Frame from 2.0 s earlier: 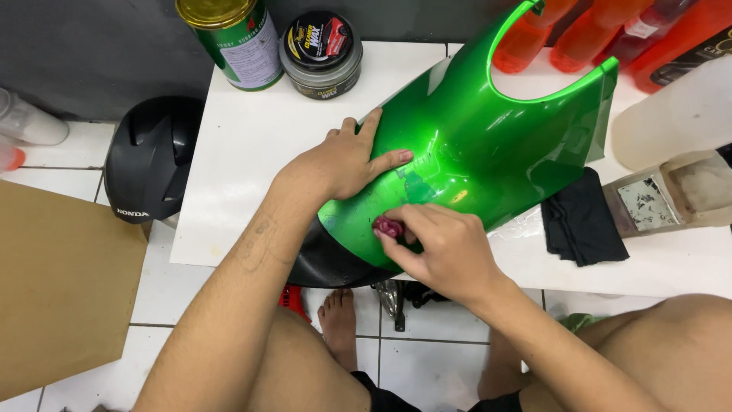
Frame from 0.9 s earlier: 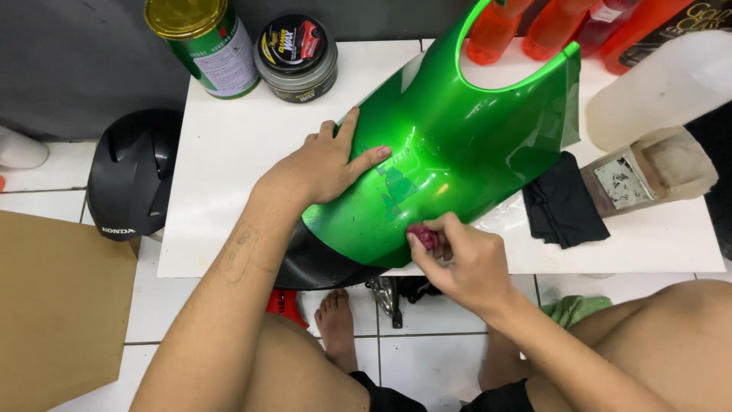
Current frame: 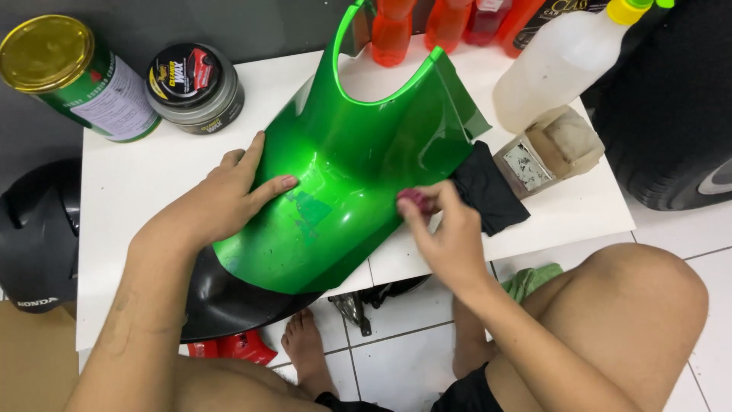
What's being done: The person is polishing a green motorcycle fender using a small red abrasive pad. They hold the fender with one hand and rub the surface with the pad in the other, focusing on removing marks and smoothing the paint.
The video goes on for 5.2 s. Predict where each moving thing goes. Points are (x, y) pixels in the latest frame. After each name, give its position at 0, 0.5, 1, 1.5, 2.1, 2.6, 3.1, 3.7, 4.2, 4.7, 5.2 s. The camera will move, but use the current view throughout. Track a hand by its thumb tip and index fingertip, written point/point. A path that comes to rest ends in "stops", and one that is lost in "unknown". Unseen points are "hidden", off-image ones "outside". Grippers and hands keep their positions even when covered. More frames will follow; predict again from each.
green motorcycle fender: (332, 181) (328, 180) (328, 179) (335, 178) (330, 187) (321, 211) (333, 219) (355, 235) (354, 224) (311, 195) (295, 157)
small red abrasive pad: (414, 201) (427, 186) (443, 168) (416, 177) (411, 196) (410, 202) (400, 193) (413, 213) (419, 202) (395, 183) (396, 166)
left hand: (293, 172)/(258, 136) (290, 180)/(271, 108) (291, 177)/(290, 121) (296, 181)/(273, 109) (400, 142)/(354, 121) (382, 119)/(330, 112) (383, 107)/(339, 99) (411, 123)/(365, 126) (373, 103)/(327, 107) (267, 83)/(219, 126) (207, 59)/(181, 107)
right hand: (400, 203)/(415, 194) (420, 190)/(429, 187) (434, 169)/(444, 169) (406, 179)/(422, 181) (402, 197)/(414, 201) (399, 206)/(413, 206) (388, 203)/(401, 196) (402, 223)/(409, 216) (408, 214)/(418, 206) (387, 191)/(413, 185) (386, 170)/(408, 172)

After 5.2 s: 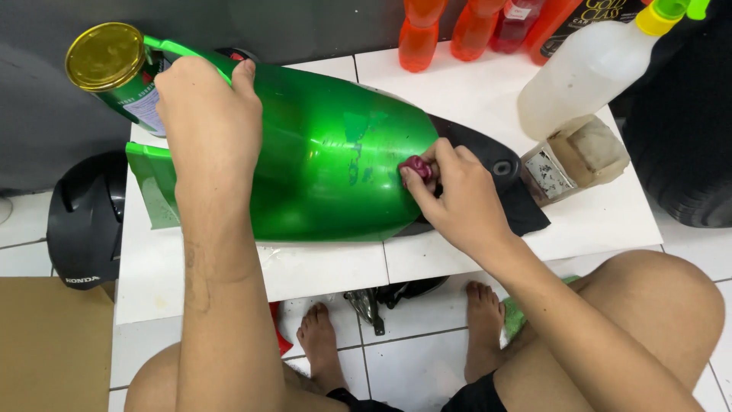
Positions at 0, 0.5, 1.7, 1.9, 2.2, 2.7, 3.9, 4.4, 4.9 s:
green motorcycle fender: (320, 158) (340, 158) (332, 179) (327, 185) (328, 182) (329, 179) (322, 180) (319, 176) (330, 179)
small red abrasive pad: (416, 171) (442, 158) (432, 163) (431, 158) (434, 160) (434, 164) (442, 165) (464, 161) (454, 165)
left hand: (245, 65)/(220, 108) (289, 118)/(251, 111) (258, 236)/(241, 219) (260, 242)/(232, 244) (267, 236)/(237, 241) (263, 228)/(245, 220) (258, 230)/(240, 207) (250, 233)/(232, 211) (265, 231)/(245, 204)
right hand: (406, 173)/(428, 176) (434, 161)/(447, 166) (423, 169)/(433, 164) (424, 162)/(431, 162) (426, 163)/(433, 163) (427, 166)/(435, 166) (435, 172)/(444, 168) (461, 166)/(467, 167) (449, 171)/(464, 171)

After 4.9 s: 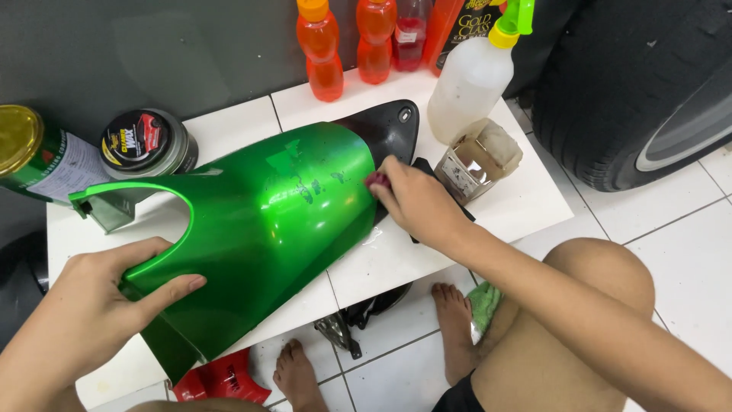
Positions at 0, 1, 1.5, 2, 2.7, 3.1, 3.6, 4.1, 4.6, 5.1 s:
green motorcycle fender: (258, 217) (244, 214) (247, 214) (247, 213) (248, 215) (252, 212) (255, 207) (261, 204) stops
small red abrasive pad: (376, 181) (451, 154) (451, 150) (454, 150) (466, 130) (396, 153) (377, 158) (353, 173) (340, 173) (329, 174)
left hand: (196, 285)/(173, 261) (187, 282)/(178, 264) (190, 286)/(179, 265) (190, 286)/(171, 260) (180, 286)/(157, 258) (188, 290)/(171, 253) (194, 287)/(175, 251) (202, 279)/(183, 246) (206, 274)/(191, 241) (208, 276)/(194, 247)
right hand: (373, 188)/(387, 185) (463, 159)/(443, 158) (462, 157)/(445, 153) (460, 157)/(444, 159) (457, 142)/(468, 132) (389, 158)/(390, 146) (368, 165)/(373, 153) (345, 178)/(346, 170) (335, 180)/(332, 166) (326, 180)/(321, 167)

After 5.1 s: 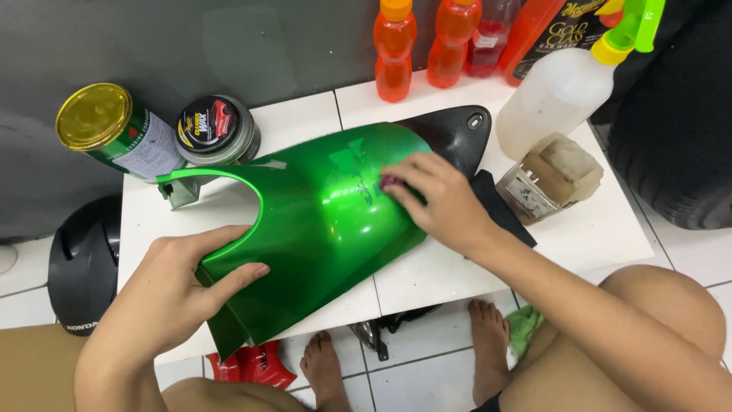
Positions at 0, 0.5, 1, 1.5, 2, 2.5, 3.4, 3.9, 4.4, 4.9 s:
green motorcycle fender: (321, 206) (321, 206) (321, 207) (320, 206) (318, 212) (316, 214) (309, 222) (316, 217) (321, 212) (321, 209)
small red abrasive pad: (390, 182) (373, 189) (356, 204) (336, 210) (336, 199) (325, 208) (320, 204) (390, 222) (386, 235) (427, 201)
left hand: (263, 271)/(251, 239) (263, 273)/(252, 239) (265, 270)/(258, 241) (267, 268)/(261, 237) (268, 268)/(262, 233) (270, 267)/(261, 227) (267, 271)/(259, 218) (268, 275)/(232, 279) (271, 270)/(242, 270) (273, 264)/(247, 257)
right hand: (386, 188)/(382, 174) (371, 196)/(363, 179) (353, 210)/(345, 192) (335, 219)/(325, 205) (338, 207)/(331, 191) (319, 216)/(315, 199) (311, 204)/(309, 193) (384, 226)/(386, 213) (386, 241)/(381, 224) (418, 202)/(423, 190)

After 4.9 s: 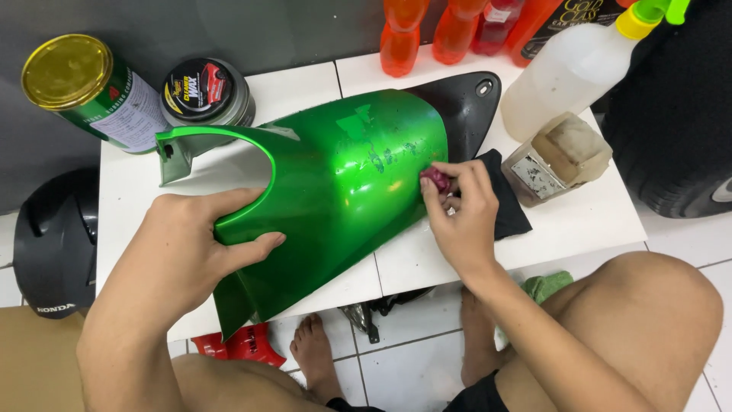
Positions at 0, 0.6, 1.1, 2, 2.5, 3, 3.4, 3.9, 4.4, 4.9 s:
small red abrasive pad: (436, 180) (446, 165) (425, 171) (408, 177) (366, 206) (365, 208) (351, 231) (368, 214) (394, 200) (393, 226)
left hand: (277, 240)/(249, 232) (275, 240)/(259, 208) (277, 239)/(263, 207) (283, 236)/(260, 221) (285, 234)/(237, 235) (297, 241)/(235, 234) (294, 240)/(235, 241) (280, 216)/(238, 236) (282, 215)/(245, 230) (280, 225)/(239, 234)
right hand: (427, 181)/(432, 168) (439, 168)/(441, 154) (416, 173)/(415, 160) (402, 180)/(399, 165) (363, 207)/(358, 196) (357, 211)/(357, 199) (345, 232)/(348, 223) (361, 214)/(360, 205) (387, 201)/(395, 196) (383, 226)/(390, 220)

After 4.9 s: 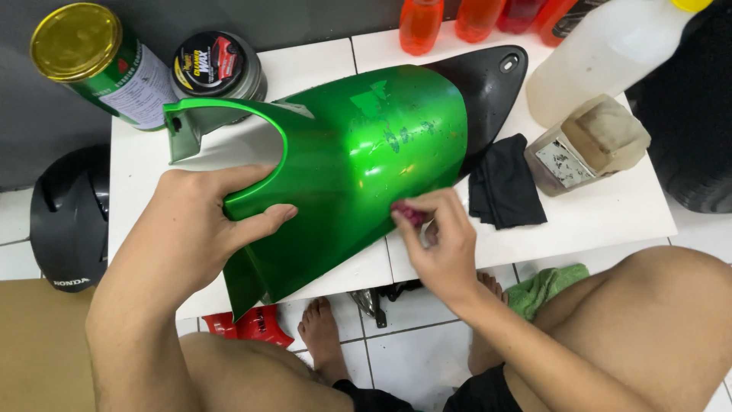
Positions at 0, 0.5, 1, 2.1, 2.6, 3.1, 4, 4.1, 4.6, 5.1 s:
small red abrasive pad: (408, 213) (429, 205) (461, 173) (433, 174) (402, 180) (362, 203) (351, 197) (327, 221) (304, 227) (302, 217)
left hand: (291, 209)/(248, 217) (284, 216)/(263, 200) (278, 221)/(260, 186) (288, 208)/(262, 208) (278, 188)/(264, 210) (203, 178)/(273, 163) (207, 134)/(280, 163) (202, 130)/(278, 162) (169, 123)/(279, 173) (183, 121)/(286, 171)
right hand: (398, 213)/(405, 207) (422, 204)/(431, 198) (457, 172)/(468, 167) (429, 178)/(433, 168) (393, 179)/(396, 169) (353, 205)/(358, 193) (345, 200)/(351, 191) (323, 224)/(328, 214) (296, 231)/(298, 223) (293, 218)/(298, 208)

